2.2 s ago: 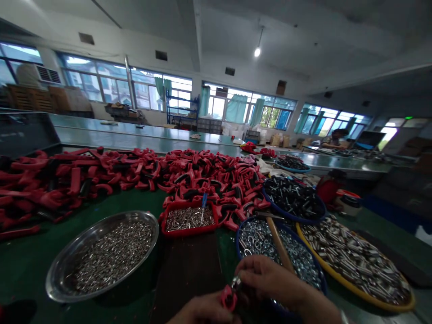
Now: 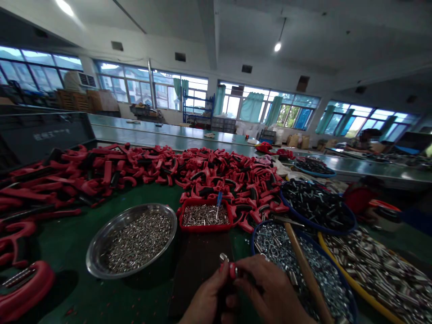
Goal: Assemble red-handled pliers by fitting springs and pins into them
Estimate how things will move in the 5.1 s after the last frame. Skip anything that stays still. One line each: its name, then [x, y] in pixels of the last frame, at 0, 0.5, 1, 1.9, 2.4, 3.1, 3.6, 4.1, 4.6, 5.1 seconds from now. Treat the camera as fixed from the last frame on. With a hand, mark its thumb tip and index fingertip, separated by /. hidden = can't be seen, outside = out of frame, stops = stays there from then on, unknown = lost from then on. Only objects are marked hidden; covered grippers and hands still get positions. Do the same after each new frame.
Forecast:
red plier half with black grip: [232, 273] [224, 276] [220, 277] [206, 279] [216, 256] [209, 255] [213, 258] [212, 267] [211, 255] [223, 283]
metal plunger with coil spring: [223, 258] [220, 256] [218, 253] [211, 248] [215, 235] [222, 238] [230, 247] [238, 250] [244, 253] [238, 260]
left hand: [229, 257]/[240, 282] [234, 266]/[234, 268] unknown
right hand: [240, 279]/[235, 271] [241, 273]/[244, 266] [302, 203]/[303, 200] unknown

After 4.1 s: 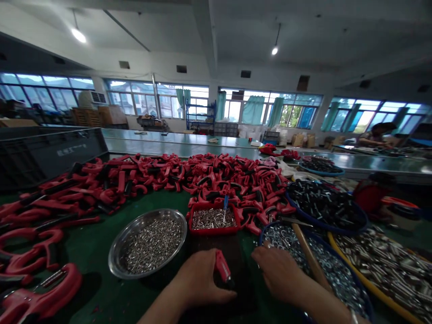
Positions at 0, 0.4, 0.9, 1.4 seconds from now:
red plier half with black grip: [223, 266] [221, 256] [234, 280] [234, 291]
metal plunger with coil spring: [246, 250] [253, 253] [247, 258] [248, 272]
left hand: [235, 291]/[224, 264] [233, 278]/[213, 253] [242, 315]/[240, 274] [223, 280]/[241, 314]
right hand: [268, 269]/[253, 260] [251, 251]/[249, 248] [248, 259]/[245, 254] [253, 279]/[248, 268]

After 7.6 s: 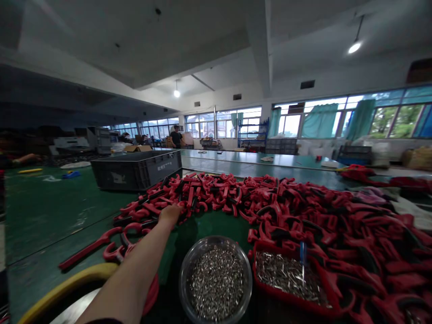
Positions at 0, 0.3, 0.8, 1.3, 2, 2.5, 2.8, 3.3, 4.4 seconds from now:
red plier handle with curved jaw: hidden hidden [188, 224] outside outside outside outside outside outside
left hand: [184, 212]/[182, 207] [180, 189]/[178, 185] [200, 205]/[201, 201] [283, 273]/[277, 279] outside outside outside outside outside

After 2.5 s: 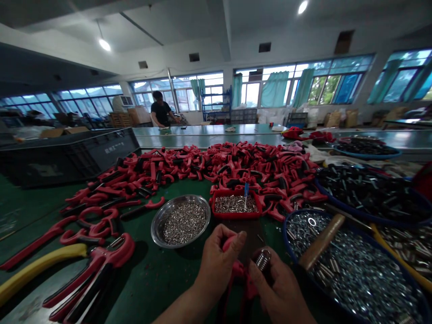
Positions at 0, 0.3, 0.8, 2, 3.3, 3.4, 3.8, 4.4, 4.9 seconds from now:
red plier half with black grip: [250, 288] [247, 287] [243, 287] [247, 275] [235, 255] stops
metal plunger with coil spring: [263, 260] [258, 265] [252, 267] [254, 253] [246, 244] stops
red plier handle with curved jaw: [234, 269] [234, 255] [240, 261] [237, 248] [233, 236] [229, 239] stops
left hand: [243, 233]/[235, 243] [246, 241]/[239, 254] [246, 246]/[248, 262] [252, 257]/[240, 228] [237, 240]/[230, 217] [220, 212]/[220, 207] [229, 204]/[227, 199] [226, 202]/[225, 199] [227, 209]/[228, 198]
right hand: [249, 260]/[252, 270] [249, 268]/[246, 265] [244, 273]/[237, 259] [246, 248]/[235, 246] [241, 209]/[235, 210] [241, 213]/[237, 215] [254, 220]/[251, 224] [258, 234]/[254, 237] [258, 238]/[254, 241]

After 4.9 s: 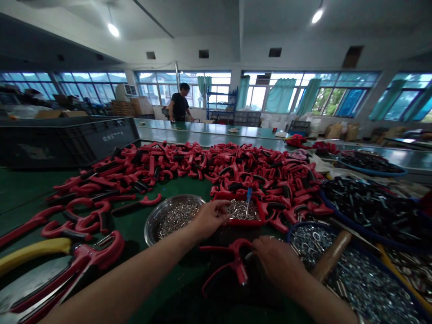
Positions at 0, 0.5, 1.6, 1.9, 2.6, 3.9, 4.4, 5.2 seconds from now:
red plier half with black grip: [238, 267] [240, 269] [240, 269] [241, 269] [242, 275] [238, 273] [239, 271] [252, 280]
metal plunger with coil spring: [248, 257] [249, 257] [248, 257] [249, 257] [250, 261] hidden [249, 261] [262, 256]
red plier handle with curved jaw: [229, 248] [236, 249] [239, 245] [239, 244] [232, 249] [234, 247] [236, 247] [233, 268]
wooden-handled hammer: [331, 256] [331, 256] [331, 256] [331, 256] [331, 256] hidden hidden [350, 270]
left hand: [230, 215]/[232, 204] [240, 245]/[238, 240] [243, 245]/[242, 242] [240, 249]/[241, 246] [247, 309]/[246, 257] [246, 302]/[235, 226] [239, 303]/[240, 254] [246, 268]/[247, 276]
right hand: [262, 251]/[256, 254] [277, 274]/[253, 249] [276, 273]/[253, 246] [275, 274]/[253, 247] [281, 275]/[261, 254] unknown

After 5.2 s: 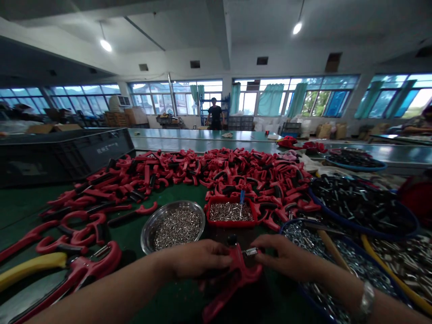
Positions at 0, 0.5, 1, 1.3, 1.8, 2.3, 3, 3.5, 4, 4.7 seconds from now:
red plier half with black grip: [240, 274] [240, 267] [239, 266] [237, 265] [237, 266] [237, 267] [236, 267] [236, 266] [237, 268] [236, 272]
metal plunger with coil spring: [250, 252] [240, 249] [239, 248] [238, 248] [238, 248] [237, 249] [237, 250] [237, 249] [238, 250] [237, 254]
red plier handle with curved jaw: [225, 266] [224, 259] [221, 256] [222, 258] [222, 258] [222, 259] [221, 264] [221, 261] [222, 264] [221, 266]
blue-handled metal tool: [242, 200] [242, 200] [243, 190] [255, 201] [260, 239] [260, 240] [255, 238] [258, 245] [256, 232] [246, 235]
left hand: [234, 263]/[237, 272] [221, 255]/[220, 236] [225, 254]/[221, 235] [225, 253]/[222, 235] [224, 254]/[222, 236] [224, 253]/[222, 236] [218, 246]/[222, 236] [223, 253]/[221, 236] [217, 249]/[222, 237] [217, 250]/[221, 237]
right hand: [254, 255]/[246, 252] [242, 221]/[243, 220] [236, 194]/[240, 192] [242, 208]/[245, 209] [244, 241]/[249, 240] [243, 242]/[248, 241] [238, 240]/[247, 238] [241, 245]/[247, 243] [240, 232]/[249, 231] [235, 240]/[242, 238]

